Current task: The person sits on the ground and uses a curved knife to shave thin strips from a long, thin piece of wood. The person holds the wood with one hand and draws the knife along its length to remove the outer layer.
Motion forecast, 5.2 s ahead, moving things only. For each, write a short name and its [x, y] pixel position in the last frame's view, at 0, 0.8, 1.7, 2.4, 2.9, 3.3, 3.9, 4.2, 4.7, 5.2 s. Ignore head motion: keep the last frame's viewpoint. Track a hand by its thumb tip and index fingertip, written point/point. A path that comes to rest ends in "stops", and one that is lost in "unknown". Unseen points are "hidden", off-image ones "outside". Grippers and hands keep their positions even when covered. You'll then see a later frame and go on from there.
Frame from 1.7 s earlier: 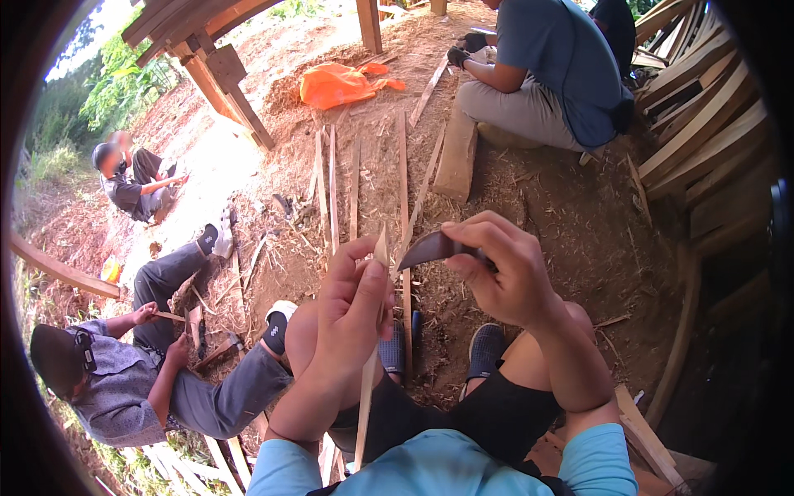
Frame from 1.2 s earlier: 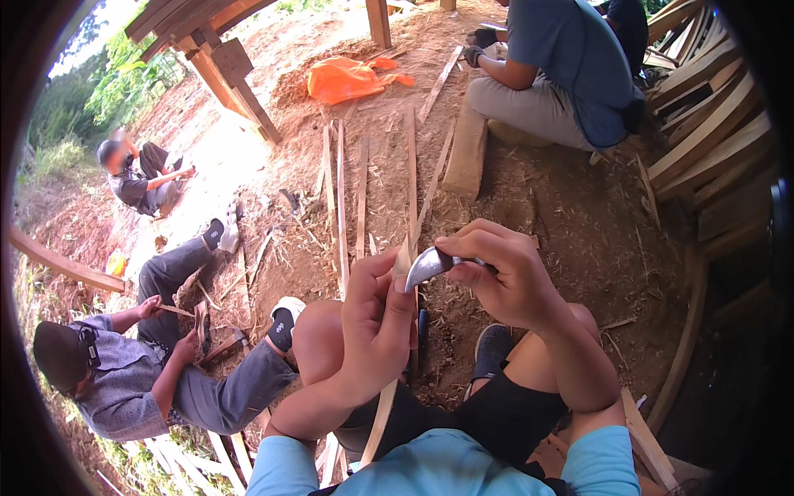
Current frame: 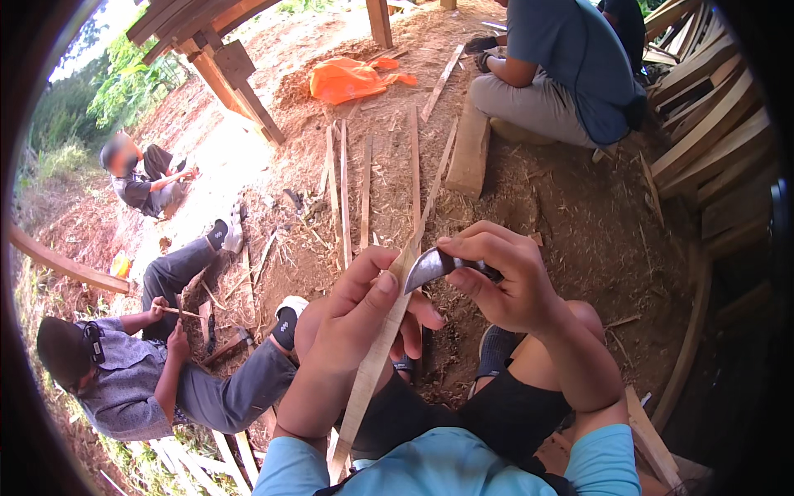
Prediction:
curved knife: [442, 262] [438, 265] [436, 282] [431, 284] [441, 271] [440, 273] [443, 268] [441, 260] [449, 269] [433, 278]
long thin pointed wood strip: [378, 351] [384, 352] [386, 371] [380, 377] [383, 365] [395, 370] [400, 380] [398, 381] [393, 373] [392, 373]
left hand: [385, 273]/[404, 263] [397, 280]/[403, 267] [395, 300]/[406, 290] [391, 300]/[400, 286] [394, 291]/[401, 268] [409, 302]/[407, 267] [421, 308]/[424, 287] [423, 302]/[428, 282] [410, 294]/[420, 280] [395, 307]/[415, 280]
right hand: [451, 274]/[447, 248] [452, 277]/[446, 254] [446, 288]/[442, 262] [440, 296]/[434, 267] [455, 284]/[443, 251] [453, 284]/[442, 250] [460, 275]/[451, 242] [465, 255]/[458, 226] [464, 279]/[457, 250] [451, 286]/[440, 257]

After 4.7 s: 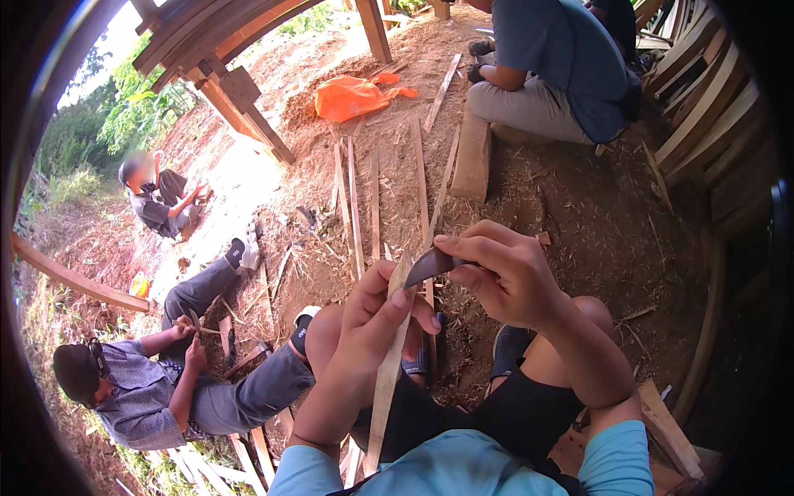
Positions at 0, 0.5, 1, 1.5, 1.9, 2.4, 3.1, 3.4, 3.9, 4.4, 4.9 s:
curved knife: [438, 262] [425, 271] [440, 233] [417, 267] [528, 172] [420, 262] [507, 181] [417, 265] [410, 268] [403, 270] [403, 267]
long thin pointed wood strip: [391, 361] [390, 361] [386, 347] [380, 355] [408, 372] [373, 341] [392, 363] [374, 333] stops
left hand: [403, 286]/[414, 274] [391, 299]/[409, 274] [398, 289]/[412, 285] [387, 292]/[401, 293] [451, 324]/[453, 322] [367, 273]/[391, 269] [423, 300]/[422, 293] [362, 266]/[382, 264] [374, 269]/[380, 265] [367, 265]/[370, 263] [365, 263]/[378, 258]
right hand: [454, 271]/[443, 243] [442, 278]/[429, 251] [449, 246]/[439, 217] [430, 274]/[416, 248] [510, 188]/[503, 151] [436, 275]/[425, 243] [487, 206]/[489, 177] [432, 275]/[423, 247] [424, 278]/[418, 258] [419, 278]/[407, 257] [419, 278]/[407, 254]

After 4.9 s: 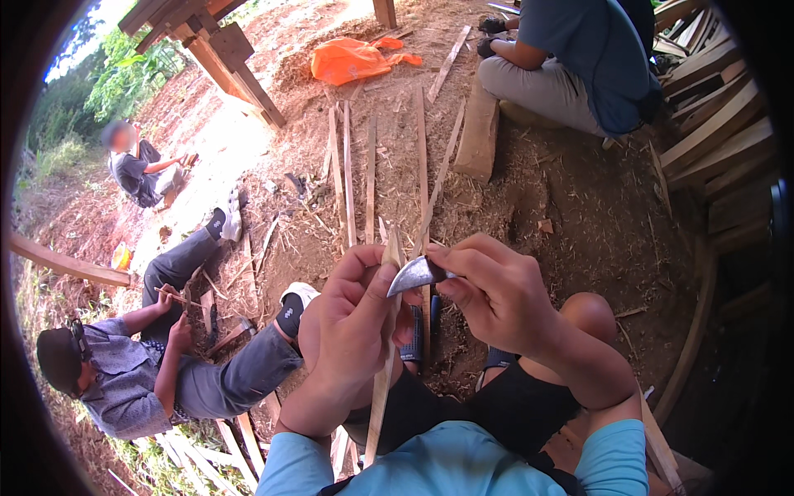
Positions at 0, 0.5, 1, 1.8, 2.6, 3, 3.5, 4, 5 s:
curved knife: [426, 269] [431, 267] [432, 268] [516, 152] [437, 272] [433, 274] [422, 273] [478, 179] [426, 290]
long thin pointed wood strip: [386, 352] [393, 356] [395, 355] [444, 382] [397, 354] [392, 373] [384, 372] [425, 394] [397, 378]
left hand: [380, 263]/[394, 255] [388, 264]/[395, 255] [386, 263]/[395, 254] [455, 315]/[456, 300] [387, 277]/[407, 272] [395, 274]/[412, 281] [386, 271]/[404, 271] [436, 307]/[446, 312] [396, 288]/[410, 281]
right hand: [444, 284]/[433, 255] [450, 283]/[439, 254] [455, 281]/[447, 252] [526, 176]/[528, 149] [455, 288]/[447, 254] [458, 286]/[437, 253] [454, 286]/[422, 252] [494, 221]/[482, 175] [459, 297]/[434, 265]

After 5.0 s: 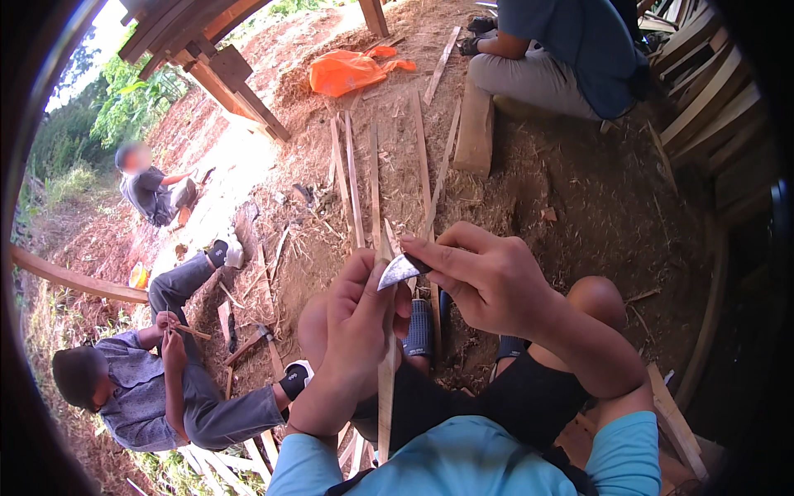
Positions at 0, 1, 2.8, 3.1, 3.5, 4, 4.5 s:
curved knife: [408, 265] [411, 247] [419, 259] [423, 263] [426, 262] [435, 242] [414, 259]
long thin pointed wood strip: [387, 352] [392, 344] [398, 351] [402, 350] [390, 352] [386, 340] [388, 336]
left hand: [381, 266]/[395, 260] [404, 281]/[416, 284] [384, 267]/[409, 267] [391, 258]/[409, 258] [381, 262]/[399, 262] [368, 253]/[398, 255] [380, 255]/[398, 254]
right hand: [442, 272]/[412, 241] [445, 234]/[428, 197] [450, 259]/[426, 226] [450, 268]/[430, 225] [454, 272]/[437, 236] [452, 254]/[440, 217] [445, 267]/[418, 239]

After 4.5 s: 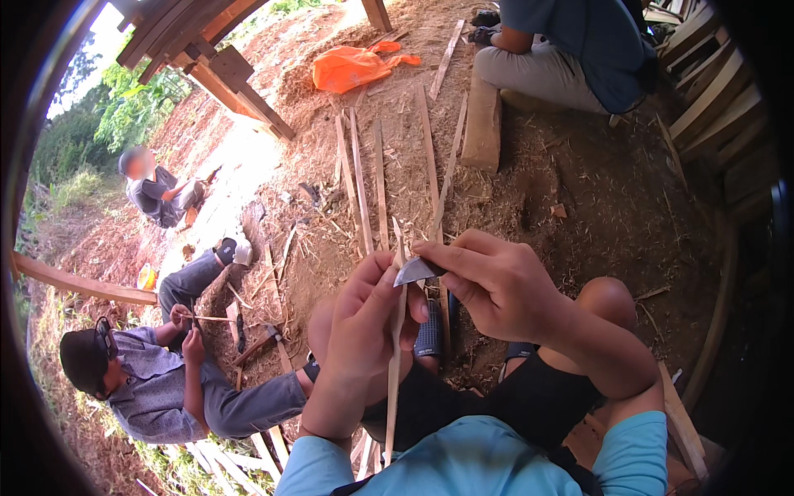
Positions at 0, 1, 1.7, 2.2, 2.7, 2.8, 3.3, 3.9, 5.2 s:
curved knife: [422, 268] [416, 270] [426, 231] [424, 262] [405, 288] [412, 289] [536, 98] [452, 274] [440, 274]
long thin pointed wood strip: [396, 347] [385, 352] [393, 352] [372, 366] [368, 371] [374, 371] [459, 384] [407, 391] [418, 363]
left hand: [387, 265]/[405, 262] [384, 273]/[390, 267] [395, 262]/[400, 257] [350, 280]/[370, 279] [349, 297]/[377, 321] [356, 299]/[380, 328] [463, 320]/[493, 351] [393, 310]/[453, 292] [418, 296]/[439, 299]
right hand: [454, 276]/[426, 247] [444, 281]/[422, 250] [447, 236]/[439, 203] [439, 279]/[429, 240] [426, 301]/[406, 259] [429, 302]/[413, 257] [533, 120]/[533, 103] [462, 290]/[455, 246] [451, 290]/[434, 238]

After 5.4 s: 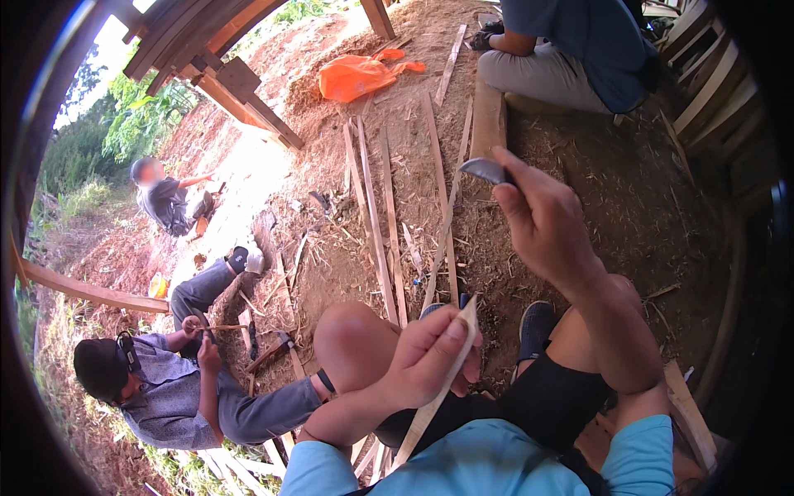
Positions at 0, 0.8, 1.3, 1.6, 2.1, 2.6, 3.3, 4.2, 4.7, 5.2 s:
curved knife: [489, 171] [460, 270] [454, 262] [458, 227] [424, 381] [467, 227] [523, 156] [455, 250] [437, 252] [435, 252]
long thin pointed wood strip: [440, 387] [388, 367] [374, 376] [375, 364] [361, 332] [391, 323] [404, 351] [366, 367] [376, 359] [374, 357]
left hand: [457, 322]/[477, 335] [358, 289]/[406, 288] [377, 280]/[415, 282] [382, 270]/[416, 271] [323, 280]/[372, 275] [354, 249]/[392, 250] [411, 234]/[433, 231] [358, 266]/[376, 273] [399, 268]/[403, 259] [403, 272]/[401, 269]
right hand: [498, 187]/[501, 152] [468, 286]/[465, 231] [459, 275]/[459, 242] [467, 249]/[467, 228] [443, 379]/[422, 369] [498, 239]/[484, 211] [538, 187]/[527, 151] [465, 262]/[440, 238] [456, 265]/[435, 236] [452, 268]/[436, 237]

